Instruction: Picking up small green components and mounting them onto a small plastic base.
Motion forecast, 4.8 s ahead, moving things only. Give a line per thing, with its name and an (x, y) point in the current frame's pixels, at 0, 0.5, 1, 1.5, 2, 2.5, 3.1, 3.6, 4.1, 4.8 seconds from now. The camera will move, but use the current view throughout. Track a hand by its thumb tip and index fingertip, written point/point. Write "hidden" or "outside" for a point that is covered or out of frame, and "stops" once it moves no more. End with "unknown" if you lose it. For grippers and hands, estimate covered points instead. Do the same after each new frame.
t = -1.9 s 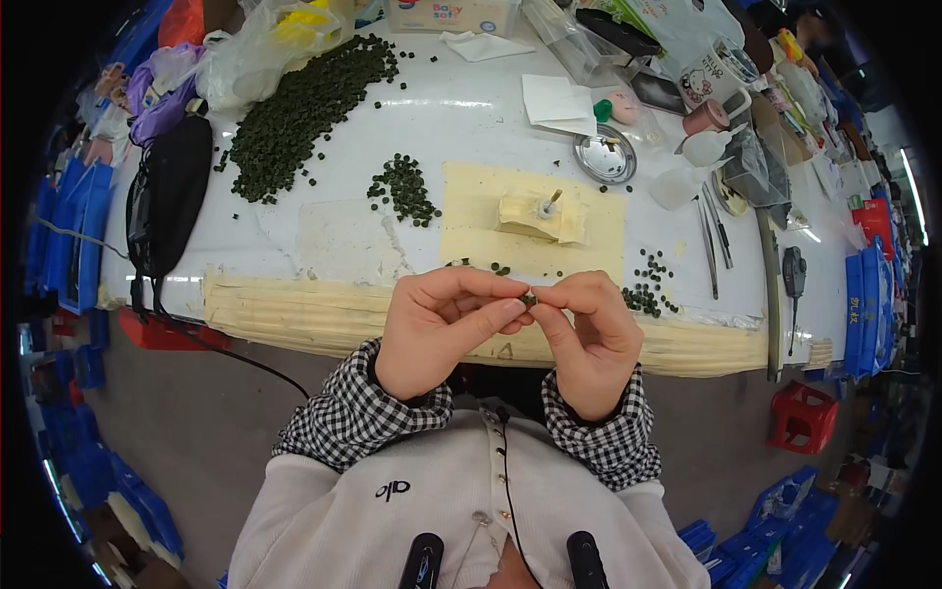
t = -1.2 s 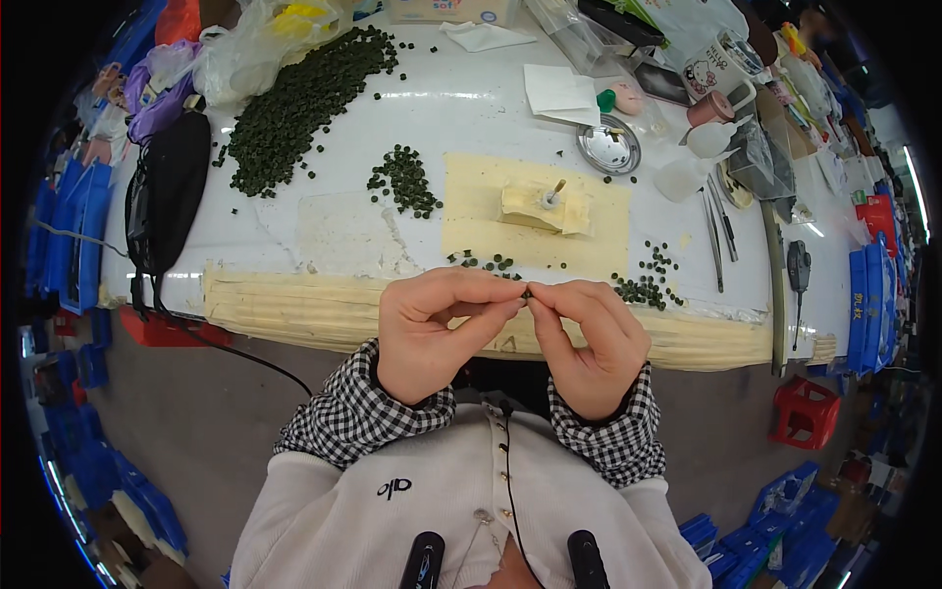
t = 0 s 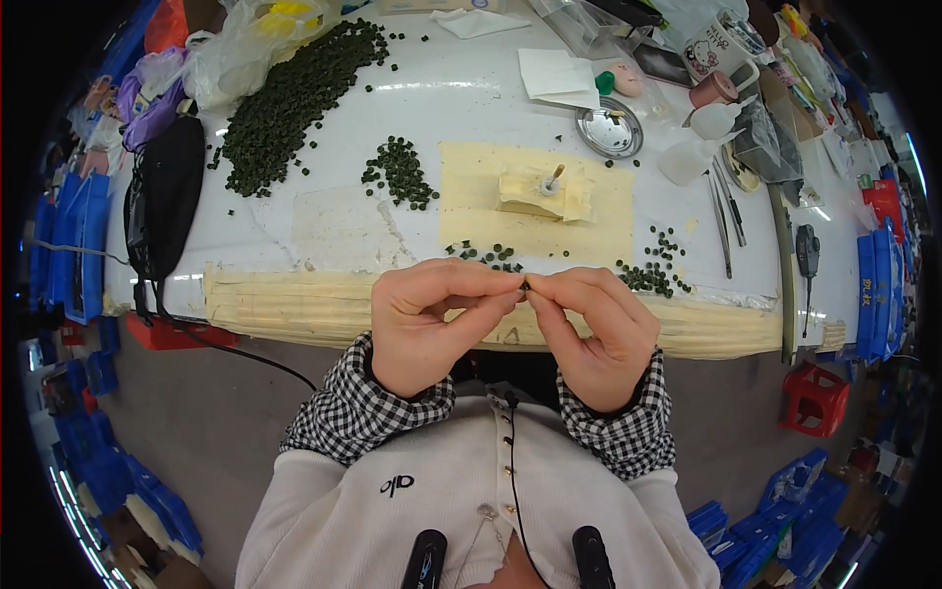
small green component: (525, 287) (538, 292) (541, 290) (542, 292) (529, 279) (528, 289) (513, 323) (512, 324) (517, 287) (521, 274)
left hand: (501, 302)/(513, 280) (514, 303)/(526, 284) (517, 302)/(529, 281) (517, 301)/(527, 278) (509, 292)/(517, 267) (506, 294)/(519, 276) (495, 322)/(497, 314) (491, 324)/(493, 316) (498, 291)/(506, 275) (500, 282)/(510, 264)
right hand: (540, 299)/(542, 277) (543, 301)/(542, 283) (543, 300)/(544, 281) (539, 302)/(545, 284) (532, 305)/(537, 274) (541, 310)/(536, 284) (526, 333)/(525, 312) (525, 335)/(520, 314) (531, 316)/(523, 285) (538, 308)/(527, 276)

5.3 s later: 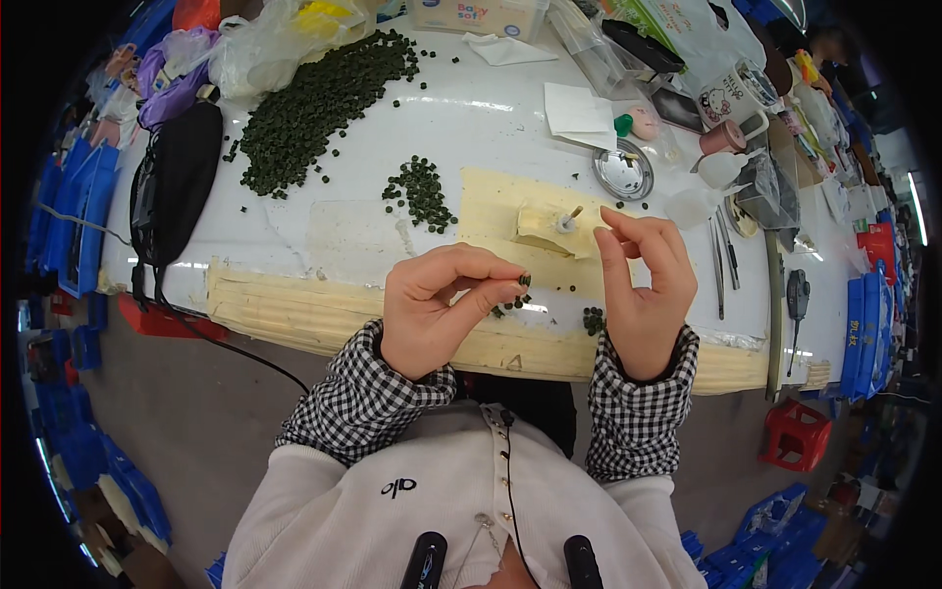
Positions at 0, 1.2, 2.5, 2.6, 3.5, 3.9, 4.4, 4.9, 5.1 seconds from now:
small green component: (524, 280) (525, 276) (525, 279) (525, 281) (527, 285) (528, 285) (496, 280) (482, 280) (482, 280)
thin glue applicator stick: (573, 215) (559, 266) (566, 213) stops
left hand: (499, 288)/(510, 276) (508, 285)/(515, 268) (506, 288)/(514, 271) (505, 290)/(512, 274) (508, 295)/(517, 278) (507, 292)/(517, 277) (480, 289)/(484, 277) (452, 284)/(459, 272) (414, 252)/(417, 240)
right hand: (600, 242)/(608, 218) (574, 261)/(572, 247) (535, 290)/(541, 272) (535, 292)/(539, 274) (535, 293)/(542, 277) (543, 295)/(547, 273) outside outside outside

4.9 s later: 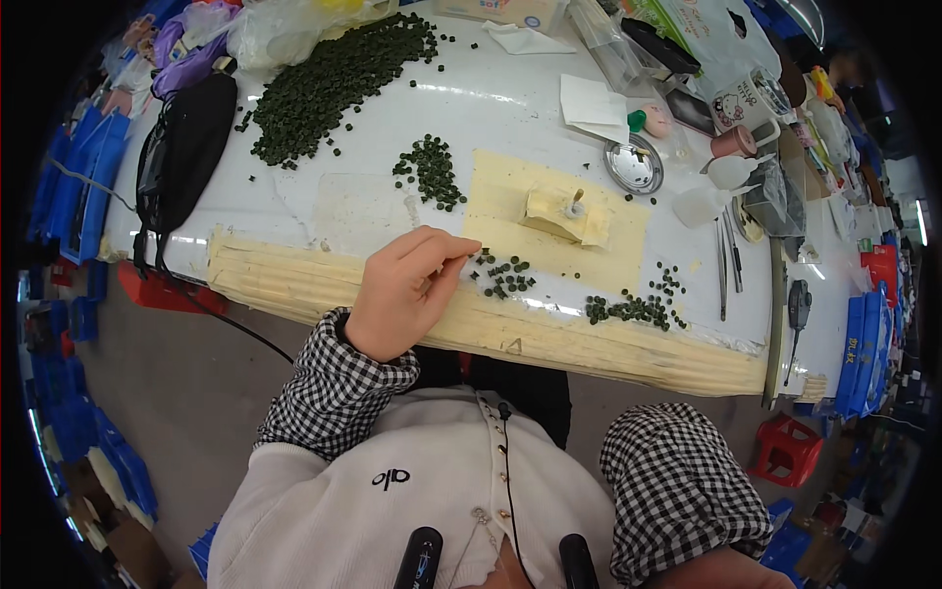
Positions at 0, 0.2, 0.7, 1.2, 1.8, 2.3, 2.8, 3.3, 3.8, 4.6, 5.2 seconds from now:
small green component: hidden hidden hidden (473, 257) (517, 304) (517, 311) (519, 313) (518, 301) (518, 298) (534, 308) (540, 307)
left hand: (461, 261)/(469, 249) (425, 227)/(429, 215) (422, 205)/(416, 204) (451, 246)/(480, 242) (499, 315)/(506, 289) (496, 324)/(505, 307) (497, 324)/(506, 308) (499, 317)/(505, 294) (502, 307)/(513, 284) (516, 317)/(530, 293) (516, 318)/(532, 301)
right hand: outside outside (640, 303)/(649, 298) (633, 290)/(639, 288) (539, 319)/(547, 302) (536, 324)/(542, 306) (536, 327)/(541, 307) (543, 324)/(549, 304) (558, 305)/(556, 280) (556, 302)/(560, 286) (550, 318)/(558, 304)

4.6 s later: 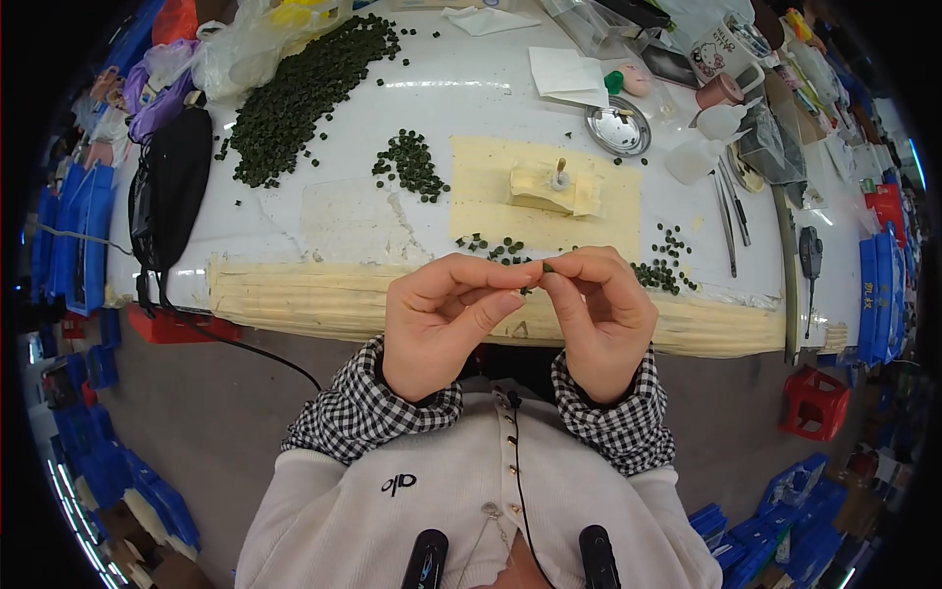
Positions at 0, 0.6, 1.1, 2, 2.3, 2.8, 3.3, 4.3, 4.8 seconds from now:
small green component: (525, 290) (532, 287) (532, 282) (530, 285) (527, 268) (532, 250) (535, 243) (528, 243) (527, 253)
left hand: (509, 301)/(519, 274) (509, 302)/(522, 283) (503, 301)/(527, 284) (510, 302)/(520, 279) (509, 286)/(516, 261) (514, 266)/(525, 243) (516, 257)/(524, 233) (507, 257)/(517, 231) (508, 266)/(516, 244)
right hand: (549, 280)/(551, 263) (545, 297)/(551, 282) (543, 297)/(545, 280) (540, 294)/(543, 273) (541, 291)/(541, 258) (544, 280)/(539, 244) (551, 271)/(551, 230) (541, 251)/(545, 233) (536, 262)/(542, 241)

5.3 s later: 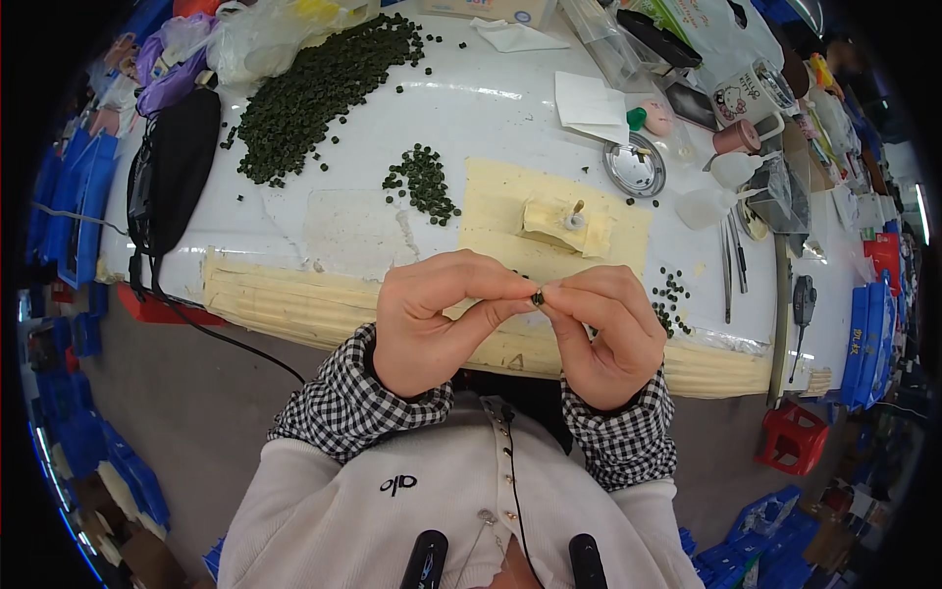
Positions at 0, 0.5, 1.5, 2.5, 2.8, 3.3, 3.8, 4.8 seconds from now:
small green component: (537, 299) (529, 266) (535, 280) (528, 273) (531, 280) (531, 292) stops
thin glue applicator stick: (578, 209) (578, 228) (576, 273) (586, 213) stops
left hand: (517, 304)/(528, 286) (511, 278)/(520, 261) (515, 290)/(524, 272) (506, 285)/(514, 263) (509, 290)/(521, 269) (511, 301)/(523, 280) (510, 302)/(522, 281) unknown
right hand: (549, 301)/(554, 289) (589, 212)/(598, 196) (579, 264)/(579, 261) (548, 293)/(554, 271) (539, 295)/(551, 274) (543, 304)/(550, 283) (543, 305)/(548, 283) (540, 312)/(546, 287)

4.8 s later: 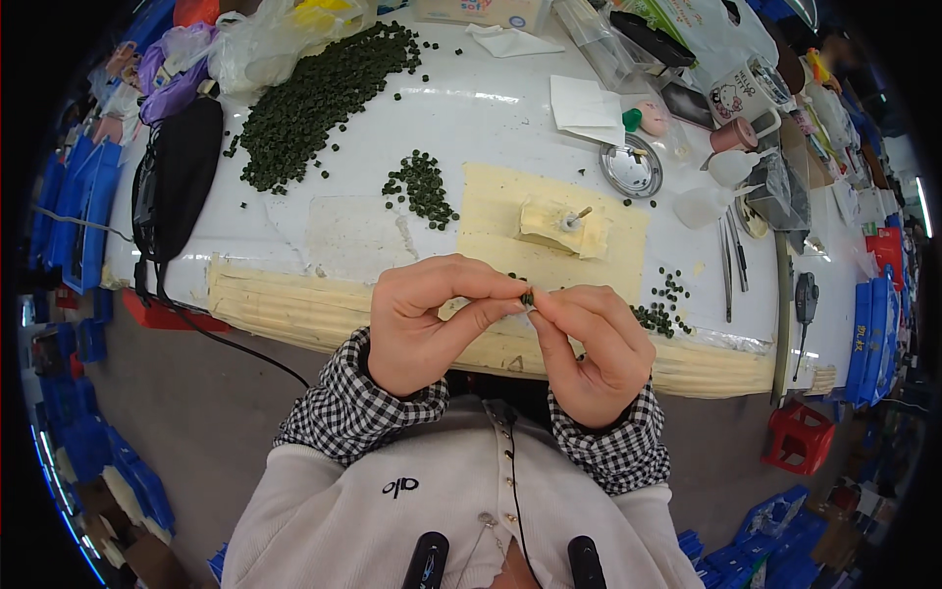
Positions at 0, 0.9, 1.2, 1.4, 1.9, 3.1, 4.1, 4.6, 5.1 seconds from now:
small green component: hidden hidden hidden hidden (486, 293) (520, 330) stops
right hand: (537, 313)/(541, 288) (589, 312)/(597, 305) (590, 309)/(599, 310) (590, 309)/(595, 307) (584, 310)/(590, 302) (547, 344)/(544, 324) (536, 347)/(544, 335) (538, 347)/(544, 333) (544, 343)/(549, 328)

